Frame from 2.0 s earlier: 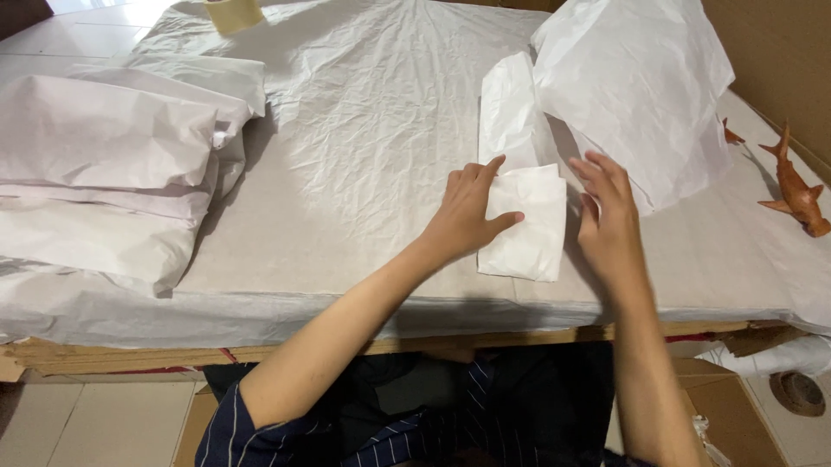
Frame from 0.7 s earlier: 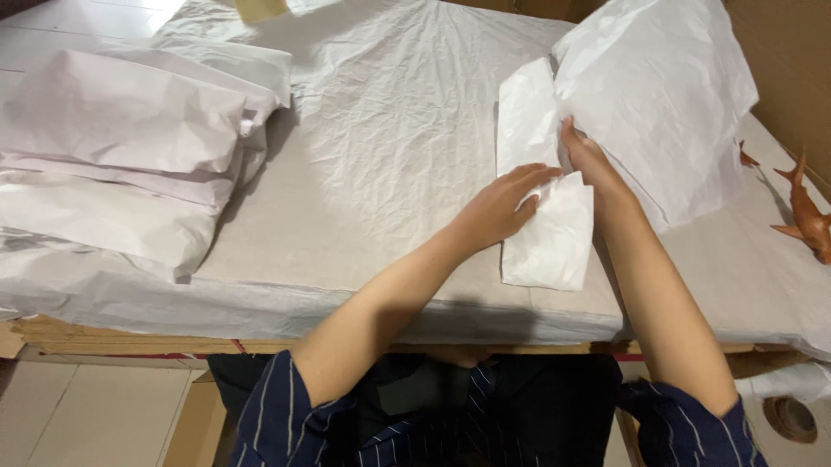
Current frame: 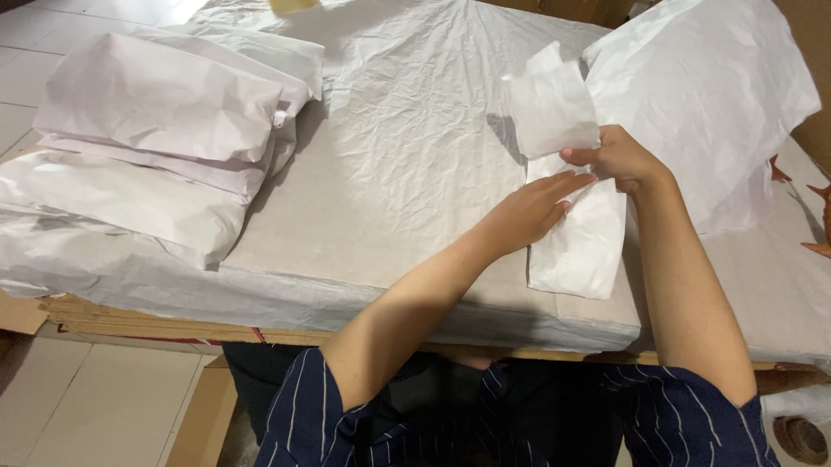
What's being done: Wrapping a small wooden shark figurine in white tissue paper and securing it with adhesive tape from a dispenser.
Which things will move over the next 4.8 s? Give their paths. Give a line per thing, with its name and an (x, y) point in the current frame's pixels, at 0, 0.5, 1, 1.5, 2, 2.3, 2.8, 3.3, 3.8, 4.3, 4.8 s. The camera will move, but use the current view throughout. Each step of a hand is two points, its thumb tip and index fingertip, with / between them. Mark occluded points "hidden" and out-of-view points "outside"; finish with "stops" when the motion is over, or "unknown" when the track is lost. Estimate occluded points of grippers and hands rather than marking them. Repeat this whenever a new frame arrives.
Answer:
small white tissue-wrapped package: (571, 195) (580, 228) (597, 241) (602, 247) (607, 251) (612, 250) (606, 251) (617, 258) (595, 244) (588, 244) (587, 246)
left hand: (564, 203)/(594, 179) (570, 207)/(586, 184) (578, 224)/(549, 220) (561, 235)/(558, 227) (558, 231)/(571, 204) (562, 228)/(568, 225) (573, 233)/(579, 230) (591, 255)/(598, 249) (607, 299)/(602, 223) (600, 301)/(611, 230) (598, 308)/(574, 226)
right hand: (571, 161)/(572, 148) (584, 176)/(571, 165) (585, 212)/(577, 189) (604, 224)/(586, 211) (611, 241)/(598, 235) (606, 241)/(597, 233) (590, 234)/(598, 225) (642, 218)/(659, 177) (620, 202)/(653, 174) (588, 209)/(645, 158) (604, 217)/(650, 170)

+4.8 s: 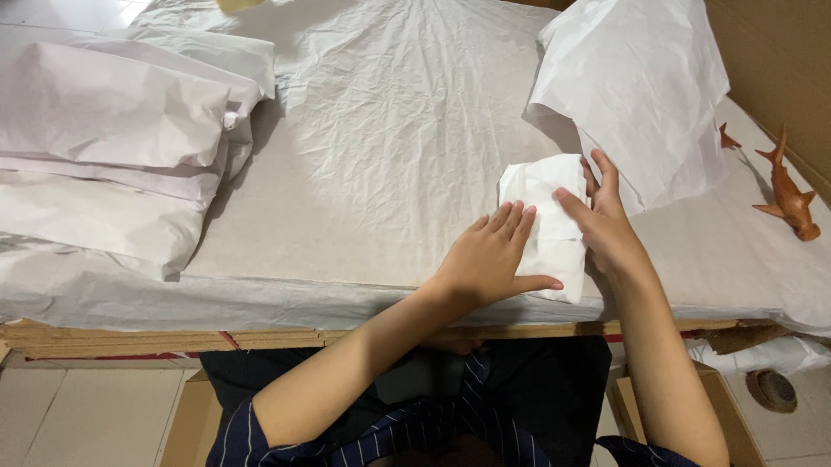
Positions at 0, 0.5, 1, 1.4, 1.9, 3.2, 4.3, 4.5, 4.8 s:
small white tissue-wrapped package: (545, 227) (542, 180) (510, 182) (497, 170) (493, 163) (503, 187) (497, 200) stops
white tissue paper sheet: (632, 91) (632, 91) (632, 91) (632, 91) (626, 70) (438, 58) stops
left hand: (558, 286)/(532, 208) (574, 154)/(523, 144) (506, 164)/(502, 166) (490, 170)/(488, 157) (483, 166)/(481, 151) (486, 186)/(490, 177) (481, 194)/(488, 183) stops
right hand: (559, 197)/(599, 148) (574, 172)/(616, 127) (533, 151)/(554, 127) (602, 142)/(576, 152) (661, 91)/(649, 144) (677, 56)/(674, 75) (661, 75)/(664, 83) (670, 79)/(672, 80) (670, 83)/(673, 90)

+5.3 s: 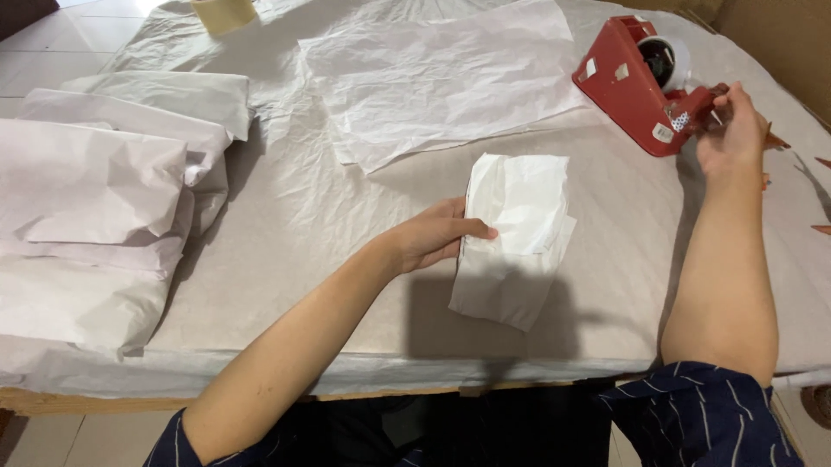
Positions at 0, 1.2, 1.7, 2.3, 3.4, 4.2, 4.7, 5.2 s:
small white tissue-wrapped package: (513, 237) (516, 234) (518, 234) (513, 229) (511, 229) (507, 227) (508, 223) (482, 171)
left hand: (497, 234)/(505, 215) (498, 233)/(505, 217) (499, 233)/(506, 216) (495, 228)/(502, 211) (492, 229)/(498, 213) (490, 226)/(499, 210) (491, 225)/(498, 213) (473, 184)/(468, 163)
right hand: (739, 80)/(730, 96) (744, 94)/(701, 114) (784, 74)/(714, 111) (732, 71)/(719, 89) (731, 75)/(715, 102) (709, 82)/(715, 83) (687, 113)/(697, 109) (625, 88)/(621, 69)

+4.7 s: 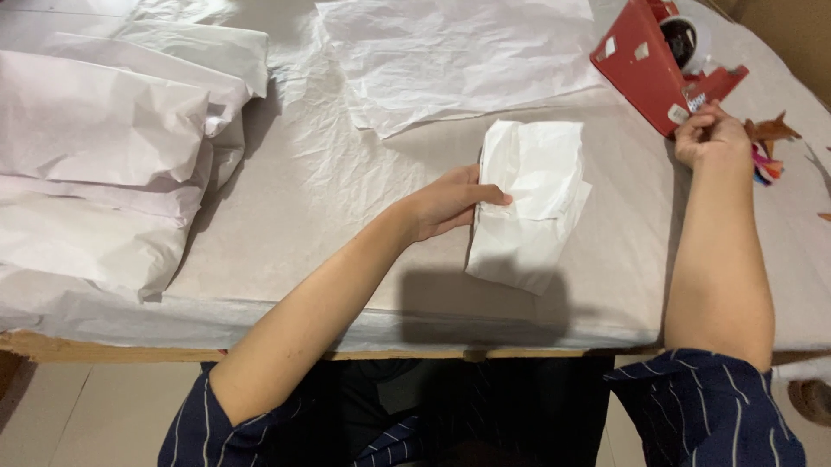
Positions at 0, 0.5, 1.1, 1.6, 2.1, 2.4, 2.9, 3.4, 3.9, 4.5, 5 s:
small white tissue-wrapped package: (527, 204) (503, 152) (488, 139) (479, 125) (477, 116) (466, 111) (459, 106) (462, 109) (466, 109) (472, 107) (482, 98)
left hand: (511, 205)/(518, 194) (494, 163)/(488, 144) (495, 155)/(478, 132) (485, 147)/(461, 122) (489, 142)/(461, 110) (476, 137)/(451, 116) (476, 132)/(442, 110) (476, 135)/(448, 115) (483, 140)/(448, 105) (494, 141)/(457, 105) (489, 140)/(456, 94)
right hand: (705, 110)/(715, 105) (652, 74)/(649, 55) (519, 139)/(554, 85) (536, 128)/(576, 74) (524, 127)/(563, 81) (544, 111)/(566, 81) (515, 137)/(524, 103) (510, 140)/(531, 100) (506, 141)/(532, 121) (498, 142)/(531, 131) (495, 138)/(533, 120)

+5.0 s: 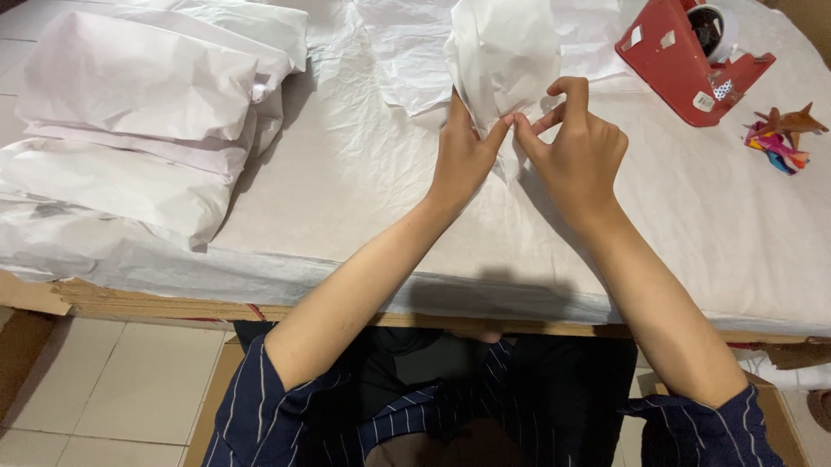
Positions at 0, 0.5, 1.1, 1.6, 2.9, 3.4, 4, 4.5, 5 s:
small white tissue-wrapped package: (506, 73) (497, 70) (498, 83) (492, 78) outside outside (217, 21) (200, 15) outside
left hand: (511, 115)/(480, 70) (507, 110)/(478, 83) (520, 120)/(477, 82) (507, 110)/(480, 86) outside outside (201, 14)/outside outside (235, 9)/(239, 13)
right hand: (517, 114)/(556, 95) (519, 106)/(565, 104) (527, 113)/(529, 84) (535, 118)/(538, 85) (528, 133)/(551, 68) (531, 130)/(552, 66) (526, 134)/(539, 74) (525, 139)/(529, 85) (521, 148)/(523, 94)

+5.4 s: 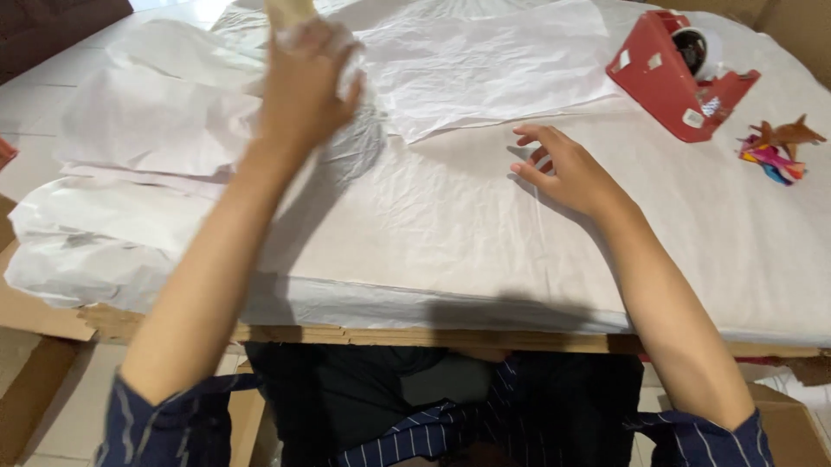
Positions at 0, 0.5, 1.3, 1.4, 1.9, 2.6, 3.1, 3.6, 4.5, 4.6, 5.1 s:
white tissue paper sheet: (487, 67) (487, 67) (474, 57) (473, 55) (480, 48) (475, 52) (505, 133) (488, 162) (485, 177) stops
red tape dispenser: (675, 77) (675, 77) (675, 77) (660, 66) (662, 68) (691, 70) (661, 81) stops
left hand: (361, 74)/(361, 48) (425, 123)/(430, 115) (397, 112)/(411, 116) (407, 103)/(412, 111) (395, 115)/(412, 111) (347, 51)/(347, 44) (334, 57)/(332, 44) (353, 229)/(359, 220) (391, 134)/(377, 114) (391, 133)/(377, 114) (387, 146)/(380, 118)
right hand: (515, 168)/(513, 132) (683, 107)/(685, 97) (690, 94)/(766, 84) (674, 107)/(725, 90) (659, 106)/(691, 99) (700, 89)/(716, 98) (659, 120)/(691, 112) (581, 177)/(585, 139) (591, 186)/(596, 165) (597, 182)/(603, 163) outside

